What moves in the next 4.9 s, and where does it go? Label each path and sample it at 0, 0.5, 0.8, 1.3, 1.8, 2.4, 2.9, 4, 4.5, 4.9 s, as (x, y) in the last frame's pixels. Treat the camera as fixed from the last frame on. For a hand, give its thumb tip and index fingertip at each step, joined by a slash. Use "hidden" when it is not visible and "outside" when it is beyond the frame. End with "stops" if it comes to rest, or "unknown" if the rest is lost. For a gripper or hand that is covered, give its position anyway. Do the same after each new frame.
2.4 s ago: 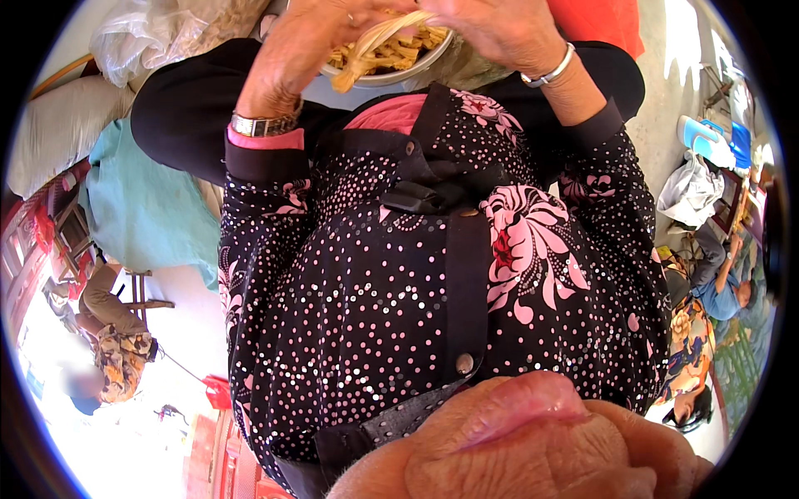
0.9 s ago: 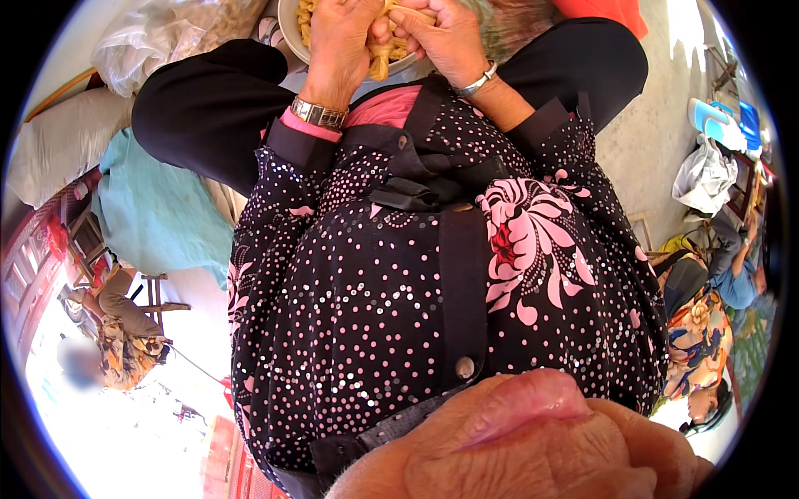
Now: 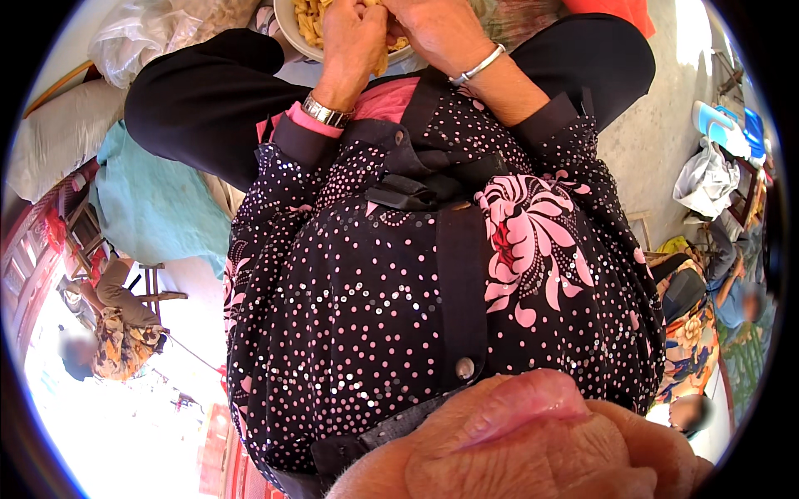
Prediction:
short folded yellow tofu-skin strip: (381, 31) (399, 27) (396, 14) (397, 22) (406, 19) (422, 25) (415, 13) (410, 14) (406, 19) (409, 22)
left hand: (375, 0)/outside (399, 7)/outside (416, 10)/outside (374, 8)/outside (405, 17)/(410, 4) (416, 21)/outside (402, 11)/outside (396, 16)/outside (413, 17)/outside (399, 23)/(398, 5)
right hand: (396, 13)/(394, 5) (398, 6)/outside (401, 0)/outside (407, 6)/(401, 2) outside/(411, 11) outside outside/(398, 14) outside/(417, 7) (413, 0)/(411, 11) outside/(422, 4)

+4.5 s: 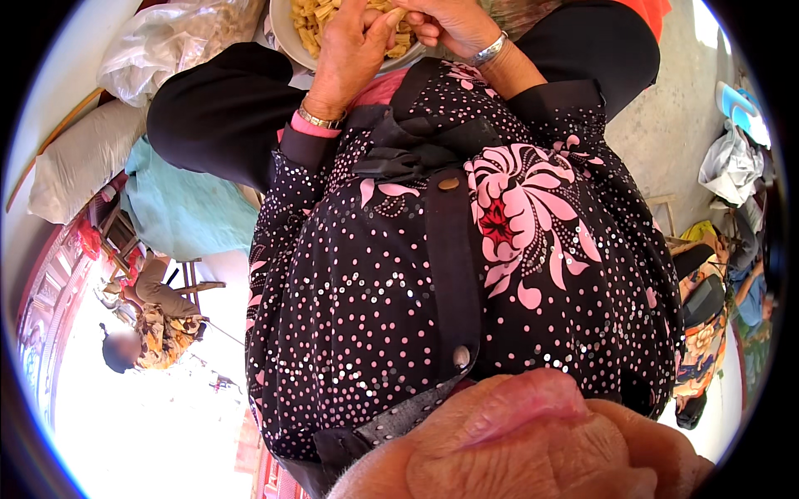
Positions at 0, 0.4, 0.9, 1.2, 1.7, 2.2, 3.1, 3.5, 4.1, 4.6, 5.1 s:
short folded yellow tofu-skin strip: (396, 15) (399, 17) (383, 6) (392, 4) outside hidden hidden (373, 29) hidden hidden hidden
left hand: (401, 13)/outside (388, 21)/(385, 2) outside (369, 2)/(381, 4) outside unknown
right hand: outside/(400, 5) outside outside outside outside unknown

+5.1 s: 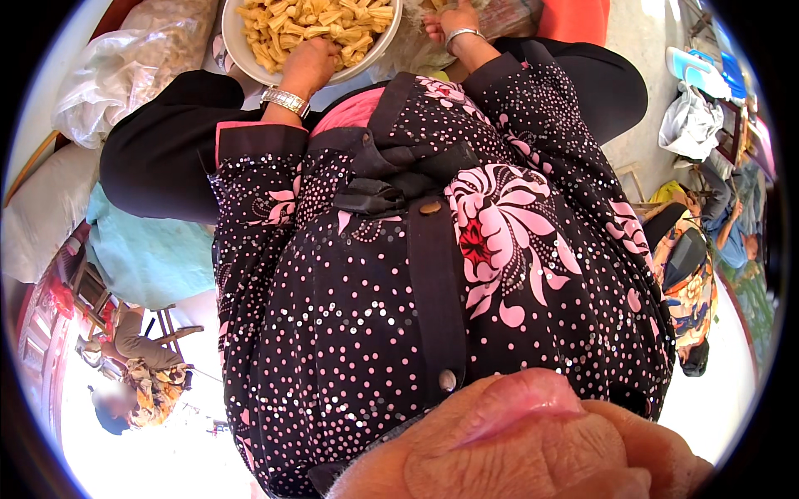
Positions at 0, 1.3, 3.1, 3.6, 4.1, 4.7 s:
long yellow tofu-skin strip: (436, 6) (429, 32) (367, 38) (331, 24) (361, 46) (339, 19)
left hand: (331, 56)/(338, 53) (329, 49)/(321, 43) unknown
right hand: (437, 1)/(422, 4) (464, 23)/(441, 41) unknown

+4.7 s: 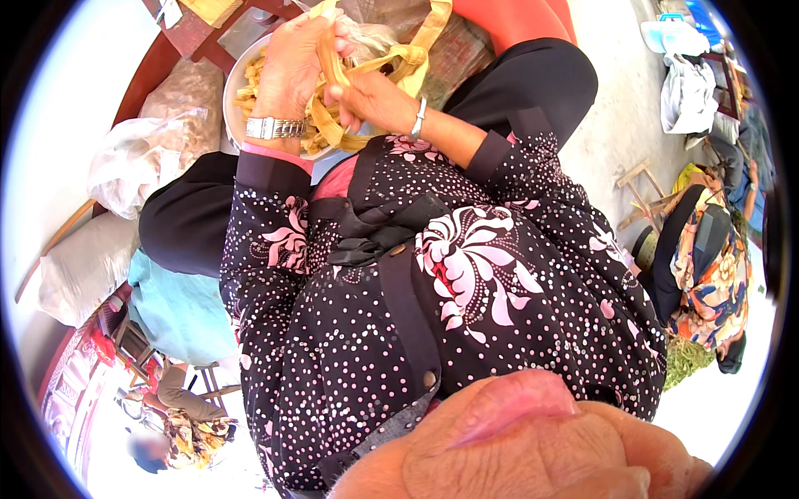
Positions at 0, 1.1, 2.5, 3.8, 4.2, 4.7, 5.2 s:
long yellow tofu-skin strip: (343, 94) (404, 101) (348, 106) (346, 119) (355, 114) (345, 105) (326, 102)
left hand: (320, 13)/(338, 13) (385, 136)/(403, 133) (326, 49)/(354, 50) (283, 70)/(286, 105) (334, 78)/(327, 117) (330, 92)/(325, 84) (294, 73)/(317, 62)
right hand: (328, 87)/(329, 105) (372, 10)/(353, 14) unknown

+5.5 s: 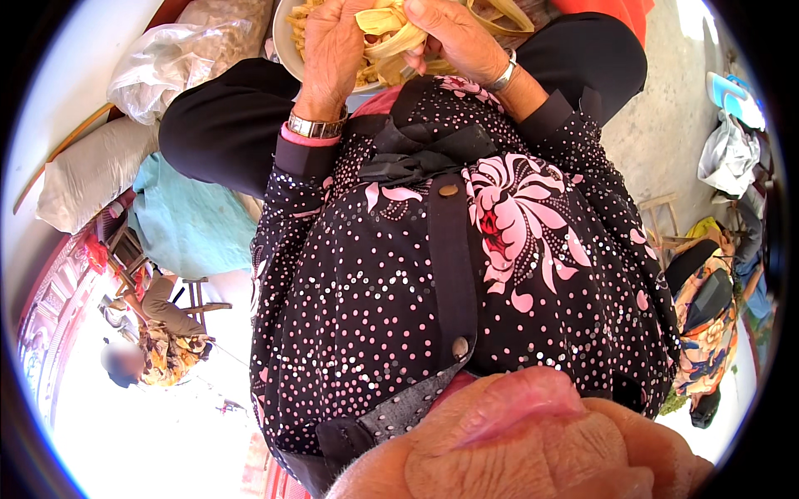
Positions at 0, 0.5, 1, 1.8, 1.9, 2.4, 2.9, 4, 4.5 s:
long yellow tofu-skin strip: (393, 30) (393, 14) (405, 28) (407, 10) (408, 14) (391, 20) outside (446, 24) outside
left hand: outside (423, 13)/outside outside outside outside/(383, 2) (366, 1)/(376, 1) outside outside outside
right hand: (401, 5)/(377, 28) outside/(391, 25) outside (444, 19)/(449, 21) (443, 24)/(447, 26) (403, 38)/(404, 37) outside/(429, 4) outside outside

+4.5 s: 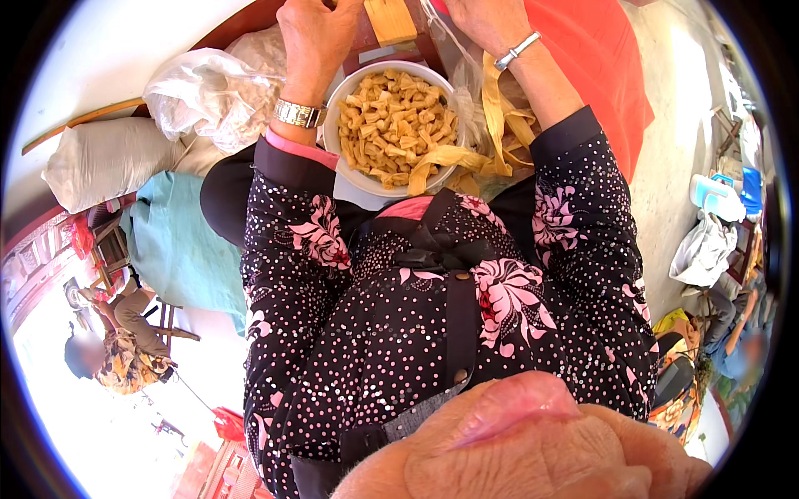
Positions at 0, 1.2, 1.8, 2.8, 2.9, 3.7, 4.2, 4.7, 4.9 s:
long yellow tofu-skin strip: (492, 119) (410, 130) (413, 137) (414, 143) (410, 139) (421, 141) (417, 144) (447, 139) (436, 145)
left hand: outside (387, 114)/(401, 126) (417, 143)/(415, 130) (399, 124)/(409, 115) (392, 119)/(408, 108) (419, 119)/(429, 109) (387, 104)/(432, 112) (394, 103)/(428, 116) (411, 118)/(422, 124)
right hand: outside (414, 152)/(405, 169) (415, 123)/(416, 148) (407, 144)/(405, 144) (412, 138)/(408, 145) (427, 130)/(414, 131) (446, 143)/(442, 139) (473, 151)/(475, 150) (463, 156)/(459, 152)

